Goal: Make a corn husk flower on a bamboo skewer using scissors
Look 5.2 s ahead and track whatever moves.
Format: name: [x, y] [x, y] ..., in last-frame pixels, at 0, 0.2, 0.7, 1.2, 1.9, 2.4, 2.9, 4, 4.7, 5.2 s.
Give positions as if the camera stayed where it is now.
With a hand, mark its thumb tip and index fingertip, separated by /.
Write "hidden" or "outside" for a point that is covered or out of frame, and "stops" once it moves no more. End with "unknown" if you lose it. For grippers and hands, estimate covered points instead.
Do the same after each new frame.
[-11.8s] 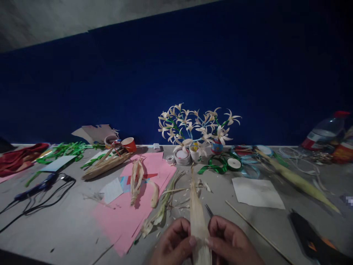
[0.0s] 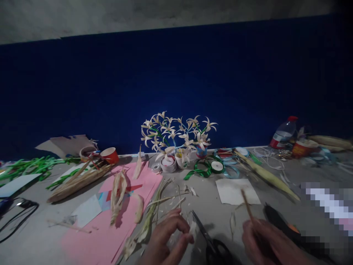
narrow corn husk strip: [193, 230] [192, 227] [206, 234] [203, 231] [205, 232] [207, 234] hidden hidden [209, 241] [206, 238]
bamboo skewer: [254, 225] [238, 228] [210, 203] stops
left hand: [188, 231]/[189, 239] [189, 229]/[188, 241] [204, 235]/[198, 242] [198, 234]/[202, 231] [180, 226]/[183, 216] [194, 226]/[203, 233] [197, 230]/[202, 217] unknown
right hand: [241, 218]/[251, 258] [230, 224]/[229, 226] [212, 236]/[202, 225] [212, 228]/[209, 236] [219, 226]/[219, 237] [217, 227]/[215, 237] [222, 227]/[221, 238] unknown

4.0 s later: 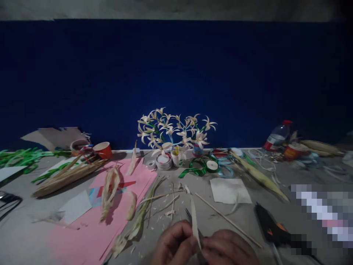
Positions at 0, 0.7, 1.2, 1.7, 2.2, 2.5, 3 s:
narrow corn husk strip: hidden [202, 238] [199, 236] [198, 236] [195, 233] stops

